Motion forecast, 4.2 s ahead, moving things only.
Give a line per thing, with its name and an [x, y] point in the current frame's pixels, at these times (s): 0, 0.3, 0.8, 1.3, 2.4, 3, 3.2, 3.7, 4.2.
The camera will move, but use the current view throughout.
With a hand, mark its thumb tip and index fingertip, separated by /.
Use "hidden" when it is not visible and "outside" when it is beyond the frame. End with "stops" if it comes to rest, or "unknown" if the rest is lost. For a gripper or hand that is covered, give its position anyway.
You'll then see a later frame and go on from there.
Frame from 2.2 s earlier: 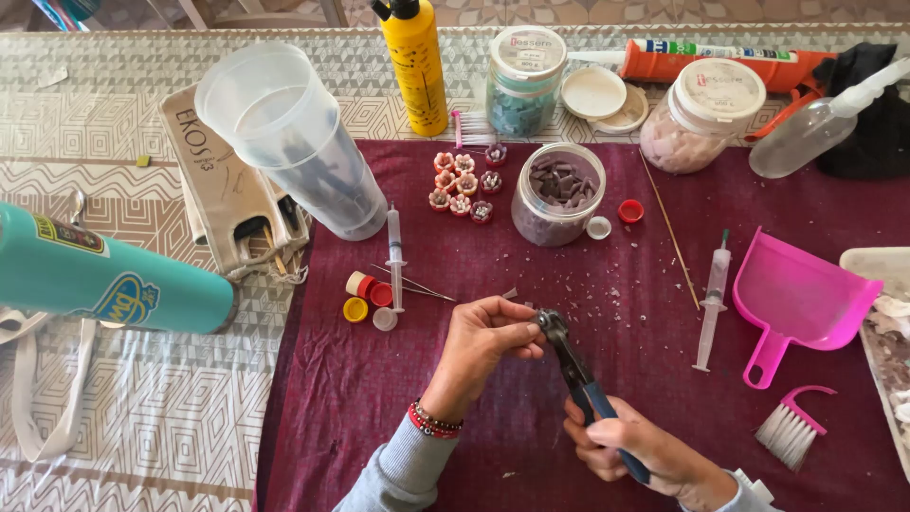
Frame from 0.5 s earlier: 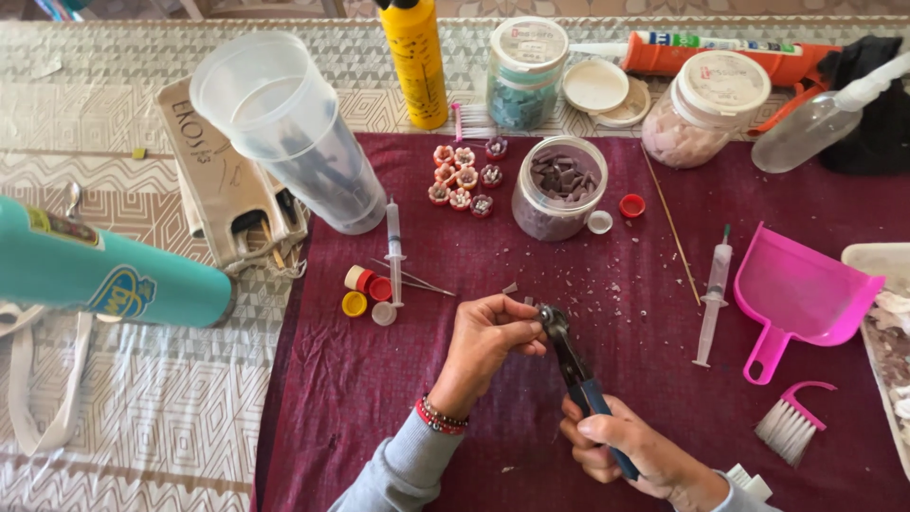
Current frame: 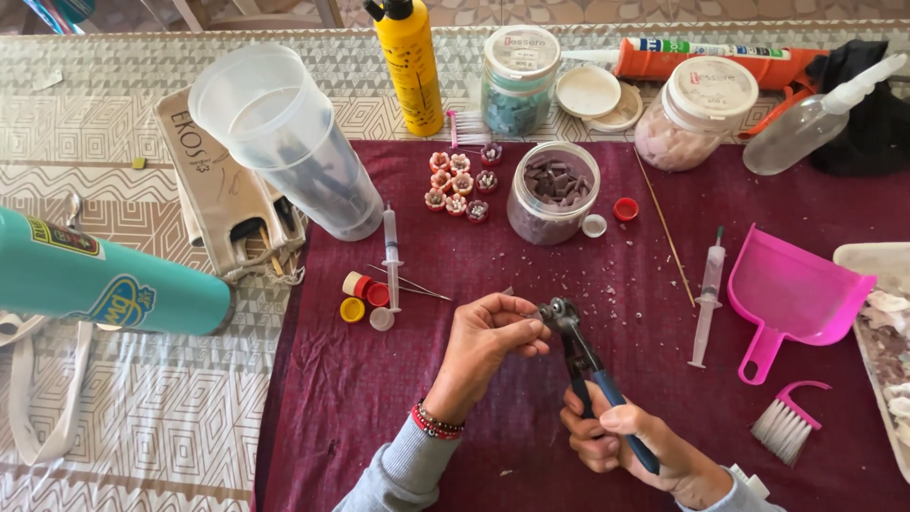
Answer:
small purple mosaic tile piece: [542, 317] [540, 320] [539, 318] [541, 319] [539, 314] [526, 308] [531, 315] stops
right hand: [598, 421]/[581, 414] [594, 434]/[576, 424] [588, 431]/[580, 424] [585, 435]/[577, 425] [600, 416]/[580, 408] [592, 436]/[574, 422] [590, 436]/[575, 426] stops

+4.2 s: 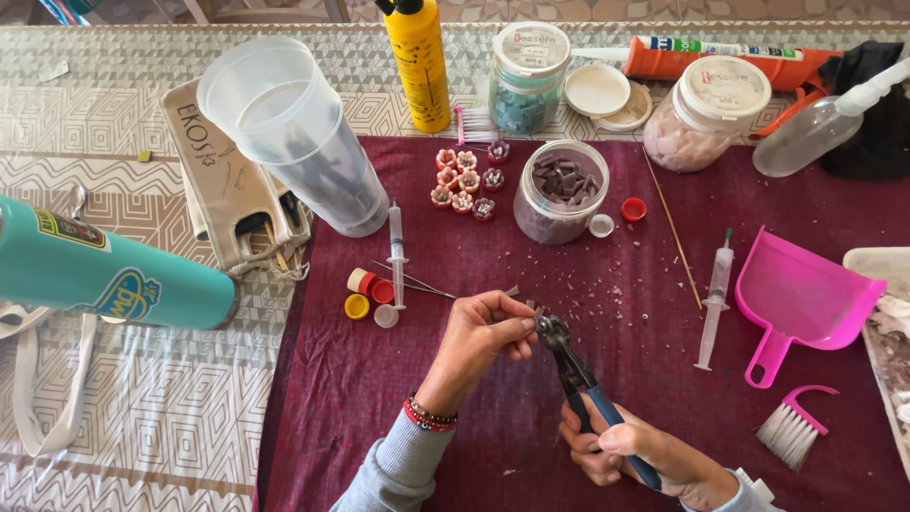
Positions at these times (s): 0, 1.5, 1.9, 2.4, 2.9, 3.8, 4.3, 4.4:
left hand: [533, 323]/[530, 320] [529, 322]/[528, 320] [530, 326]/[528, 321] [526, 322]/[530, 318] [531, 320]/[527, 316] [510, 307]/[515, 307] [506, 308]/[507, 276] [515, 319]/[508, 273]
right hand: [592, 444]/[579, 432] [591, 441]/[582, 431] [591, 443]/[580, 431] [604, 433]/[584, 423] [604, 429]/[580, 423] [605, 420]/[577, 415] stops

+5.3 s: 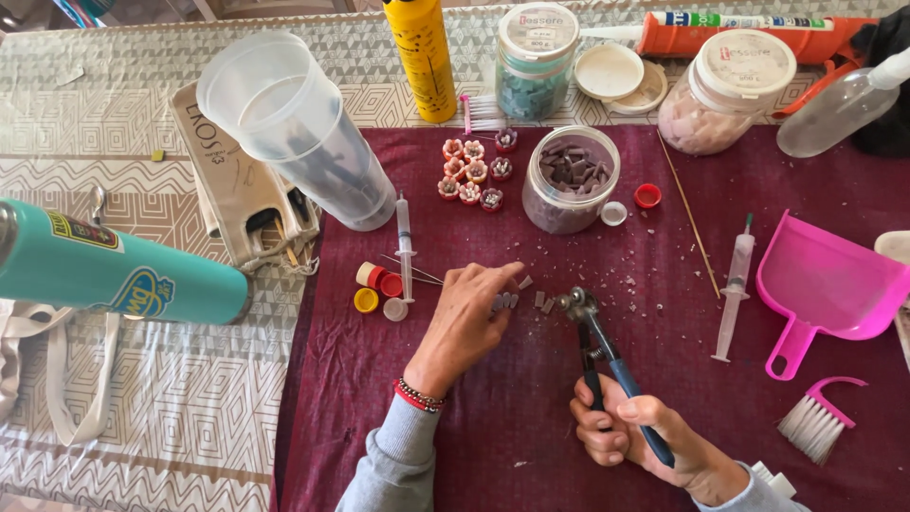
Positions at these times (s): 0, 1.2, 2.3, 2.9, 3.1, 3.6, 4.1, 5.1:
blue-handled mosaic tile nippers: [603, 358] [610, 362] [596, 371] [595, 371] [602, 367] [597, 377] stops
small purple mosaic tile piece: [540, 299] [500, 266] [553, 312] [554, 311] [553, 312] [547, 319] stops
left hand: [501, 315]/[523, 267] [495, 272]/[503, 256] [552, 317]/[552, 311] [552, 315]/[554, 307] [544, 314]/[559, 306] [544, 323]/[540, 317] stops
right hand: [617, 410]/[590, 406] [623, 421]/[594, 407] [602, 430]/[592, 419] [597, 424]/[594, 417] [611, 422]/[593, 415] [621, 439]/[591, 425] [614, 439]/[586, 426] [603, 435]/[594, 422]

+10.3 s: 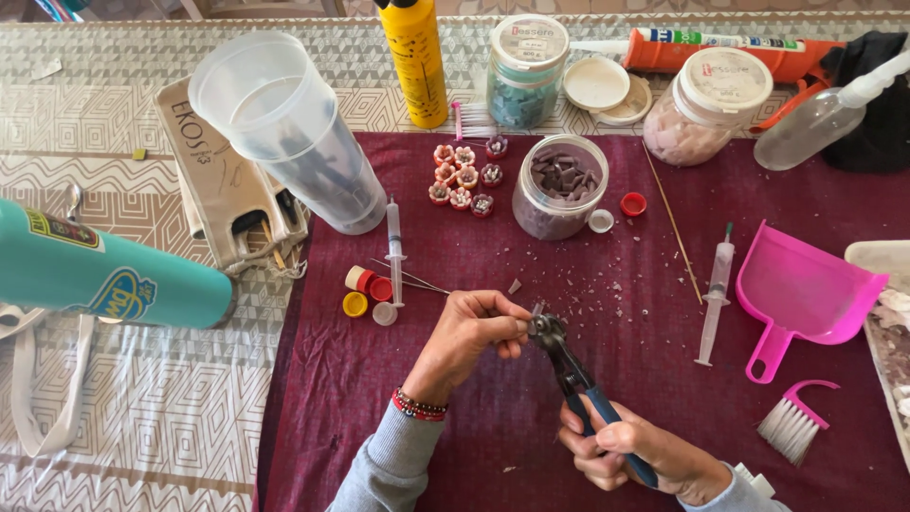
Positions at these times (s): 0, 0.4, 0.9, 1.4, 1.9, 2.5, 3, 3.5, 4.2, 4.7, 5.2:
left hand: [524, 327]/[529, 321] [529, 325]/[517, 320] [541, 323]/[535, 312] [544, 324]/[533, 321] [542, 327]/[532, 323] [540, 326]/[531, 322] [540, 327]/[531, 323] [536, 322]/[532, 317] [536, 328]/[529, 325] stops
right hand: [593, 442]/[581, 433] [612, 426]/[583, 421] [609, 429]/[577, 419] [604, 433]/[578, 419] [596, 438]/[580, 423] [608, 434]/[580, 422] [596, 440]/[582, 426] [591, 434]/[584, 420] [616, 437]/[582, 429] [609, 441]/[584, 429] [598, 435]/[586, 424]

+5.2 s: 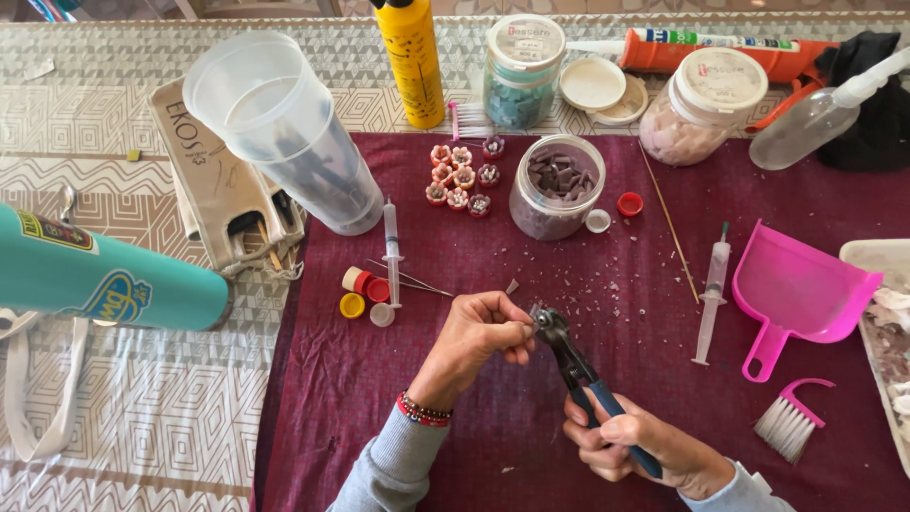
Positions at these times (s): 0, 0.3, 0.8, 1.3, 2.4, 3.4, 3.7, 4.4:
left hand: [531, 331]/[525, 328] [538, 324]/[532, 314] [531, 327]/[530, 325] [528, 329]/[528, 326] [531, 318]/[548, 303] [536, 313]/[531, 309] stops
right hand: [596, 435]/[584, 424] [618, 424]/[586, 419] [617, 439]/[583, 431] [616, 443]/[581, 433] [619, 425]/[589, 418] [601, 435]/[581, 420] [594, 438]/[585, 426] [587, 428]/[590, 422]

